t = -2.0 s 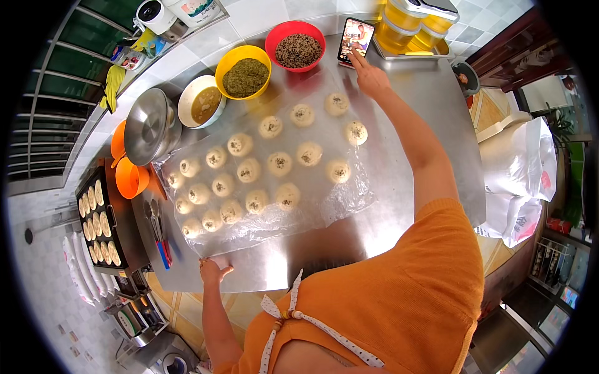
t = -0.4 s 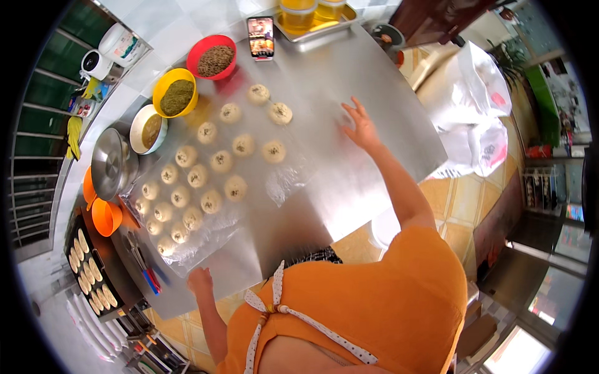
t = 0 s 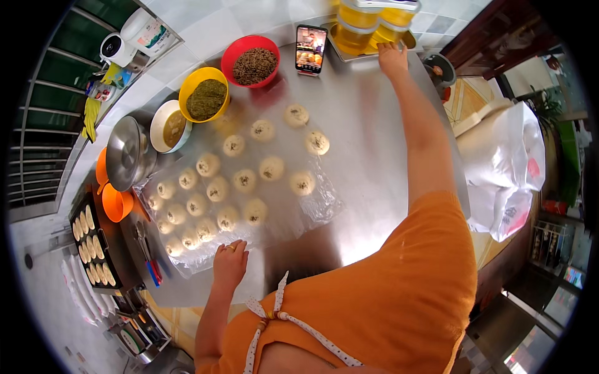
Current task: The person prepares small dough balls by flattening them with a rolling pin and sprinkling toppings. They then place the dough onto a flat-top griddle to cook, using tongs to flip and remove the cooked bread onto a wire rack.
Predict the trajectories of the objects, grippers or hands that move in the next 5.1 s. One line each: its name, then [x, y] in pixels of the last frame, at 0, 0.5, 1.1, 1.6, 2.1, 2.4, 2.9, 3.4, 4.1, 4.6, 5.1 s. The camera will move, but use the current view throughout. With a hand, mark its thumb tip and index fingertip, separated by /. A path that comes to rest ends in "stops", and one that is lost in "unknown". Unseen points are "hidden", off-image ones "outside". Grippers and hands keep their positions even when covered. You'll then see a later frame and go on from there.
dough scraper with yellow handle: hidden [416, 78] [371, 159] [429, 125] [463, 190] [448, 188] [414, 193] [362, 199] [427, 154] [288, 243] [276, 244]
clear plastic sheet: [236, 185] [236, 185] [236, 185] [236, 185] [236, 185] [236, 185] [229, 182] [219, 193] [208, 193] [200, 203] [203, 202]
left hand: [246, 252]/[244, 244] [250, 256]/[250, 248] [248, 257]/[249, 249] [239, 266]/[239, 259] [253, 263]/[253, 254] [286, 249]/[285, 234] [298, 222]/[297, 221] [259, 218]/[258, 217] [207, 201]/[206, 197] [221, 196]/[222, 191] [220, 191]/[223, 187]
right hand: [386, 52]/[382, 46] [423, 79]/[423, 78] [385, 160]/[387, 158] [428, 123]/[435, 125] [466, 188]/[472, 188] [446, 180]/[453, 184] [415, 189]/[425, 189] [371, 198]/[381, 198] [432, 150]/[441, 150] [292, 238]/[301, 235] [282, 245]/[289, 242]

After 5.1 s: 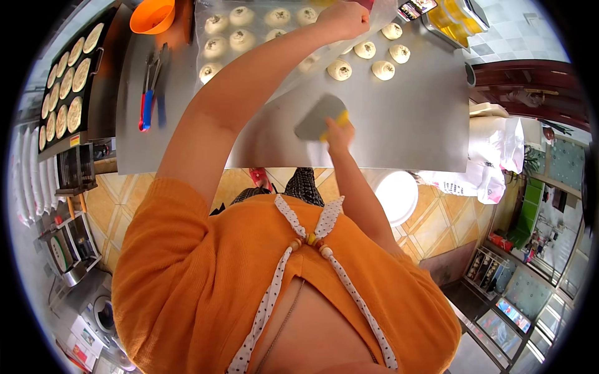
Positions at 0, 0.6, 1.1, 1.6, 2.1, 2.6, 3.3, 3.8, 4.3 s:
dough scraper with yellow handle: [321, 119] [287, 101] [409, 112] [404, 81] [407, 99] [405, 92] [413, 97] [454, 51] [436, 29]
left hand: [365, 22]/[362, 23] [375, 10]/[371, 10] [368, 37]/[363, 35] [329, 35]/[331, 20] [343, 76]/[337, 68] [373, 84]/[370, 83] [375, 63]/[365, 64] [378, 85]/[368, 72] [380, 81]/[387, 78]
right hand: [328, 120]/[334, 121] [294, 105]/[299, 104] [411, 116]/[414, 118] [409, 84]/[413, 86] [414, 103]/[414, 104] [414, 94]/[412, 92] [421, 96]/[418, 91] [457, 61]/[460, 59] [442, 32]/[441, 30]

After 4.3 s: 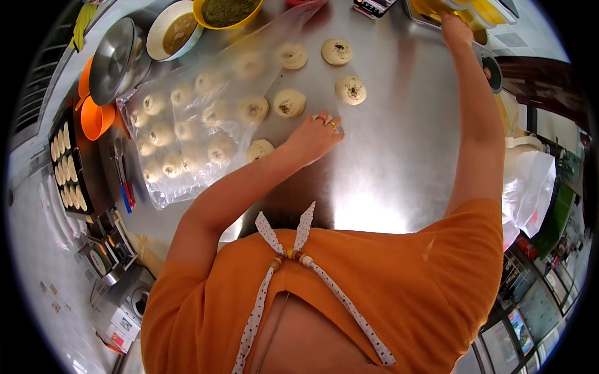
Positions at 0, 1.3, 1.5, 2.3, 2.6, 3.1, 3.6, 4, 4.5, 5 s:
seasoned dough ball: [337, 51] [337, 51] [337, 51] [328, 56] [331, 60] [333, 61] [333, 61] [333, 61] [333, 61] [335, 67]
seasoned dough ball: [351, 90] [331, 87] [336, 92] [336, 92] [336, 92] [336, 92] [336, 92] [334, 102] [327, 118] [330, 119]
seasoned dough ball: [328, 124] [308, 147] [308, 147] [308, 147] [308, 147] [297, 141] stops
seasoned dough ball: [289, 103] [298, 91] [296, 94] [292, 100] stops
left hand: [326, 135]/[338, 129] [310, 103]/[304, 86] [308, 100]/[294, 80] [305, 67]/[302, 50] [298, 83]/[291, 59] [273, 150]/[269, 135] [245, 148]/[229, 126] [187, 137]/[168, 128] [185, 123]/[168, 121] [199, 138]/[182, 118]
right hand: [447, 20]/[447, 17] [325, 97]/[327, 83] [332, 73]/[337, 50] [324, 62]/[327, 49] [327, 76]/[331, 52] [295, 147]/[290, 135] [322, 108]/[332, 81] [324, 112]/[337, 93] [329, 132]/[323, 108] [338, 73]/[336, 50]

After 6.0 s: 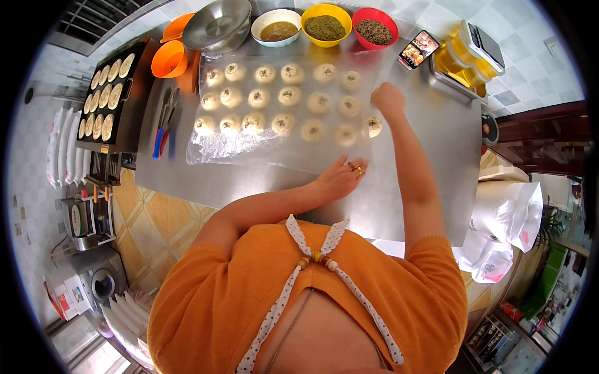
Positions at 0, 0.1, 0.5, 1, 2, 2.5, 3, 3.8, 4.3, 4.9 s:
clear plastic sheet: [285, 110] [285, 109] [288, 113] [293, 118] [238, 111] stops
spatula with blue handle: [159, 138] [159, 138] [159, 138] [159, 138] [159, 138] [159, 138] [156, 140] [173, 118] [173, 111] [175, 122]
metal tongs with red handle: [168, 124] [168, 124] [168, 124] [168, 124] [168, 124] [168, 124] [168, 124] [168, 124] [168, 124] [166, 140]
left hand: [353, 179]/[363, 168] [356, 179]/[367, 168] [363, 184]/[372, 171] [334, 191]/[333, 189] unknown
right hand: [374, 93]/[382, 95] [384, 95]/[391, 98] [388, 94]/[395, 97] [397, 116]/[404, 124] unknown

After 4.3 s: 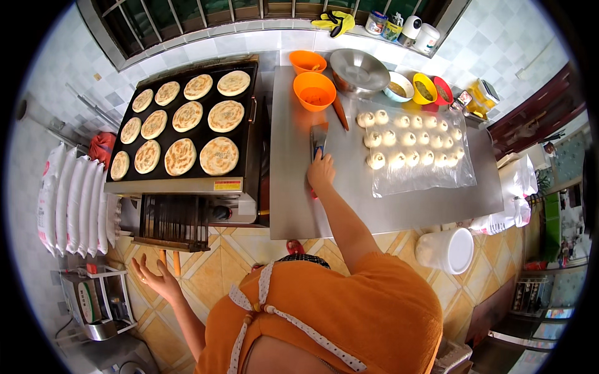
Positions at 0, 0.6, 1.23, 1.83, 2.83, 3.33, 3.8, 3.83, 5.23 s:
metal tongs with red handle: [313, 164] [323, 175] [338, 207] [271, 185] [260, 136] [239, 125] [274, 146] [277, 147] [283, 128]
left hand: [155, 261]/[142, 255] [170, 260]/[156, 253] [160, 267]/[145, 262] [153, 170]/[147, 155] [140, 132]/[132, 133] [135, 146]/[128, 146] [211, 103]/[206, 89] [211, 103]/[206, 89] [251, 149]/[251, 125]
right hand: [316, 164]/[322, 147] [324, 190]/[345, 165] [337, 230]/[350, 219] [283, 205]/[286, 208] [269, 175]/[276, 173] [258, 160]/[263, 159] [283, 178]/[286, 178] [285, 179]/[288, 179] [292, 166]/[295, 168]

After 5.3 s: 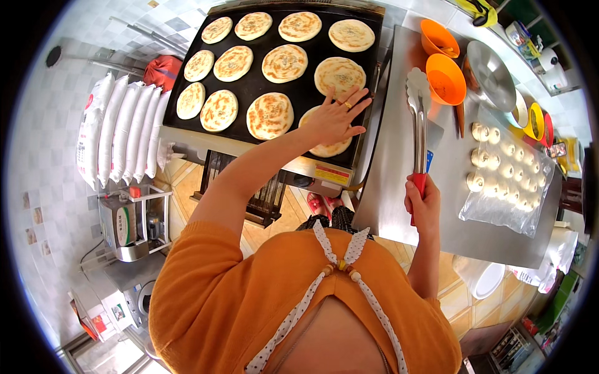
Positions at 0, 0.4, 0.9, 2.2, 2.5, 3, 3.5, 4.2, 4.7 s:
metal tongs with red handle: [418, 142] [416, 143] [407, 126] [420, 113] [417, 116] [423, 122] [433, 126] [412, 112] [344, 120]
left hand: [364, 128]/[369, 99] [298, 88]/[289, 65] [242, 78]/[227, 63] [258, 7]/outside [269, 9]/[253, 2] [318, 15]/outside [373, 29]/[368, 11] [238, 83]/[225, 66] [212, 93]/[195, 78]
right hand: [409, 181]/[410, 181] [405, 182]/[406, 182] [402, 164]/[401, 164] [412, 149]/[414, 149] [410, 151]/[412, 151] [414, 156]/[416, 156] [423, 161]/[424, 160] [407, 154]/[405, 154] [356, 145]/[360, 151]

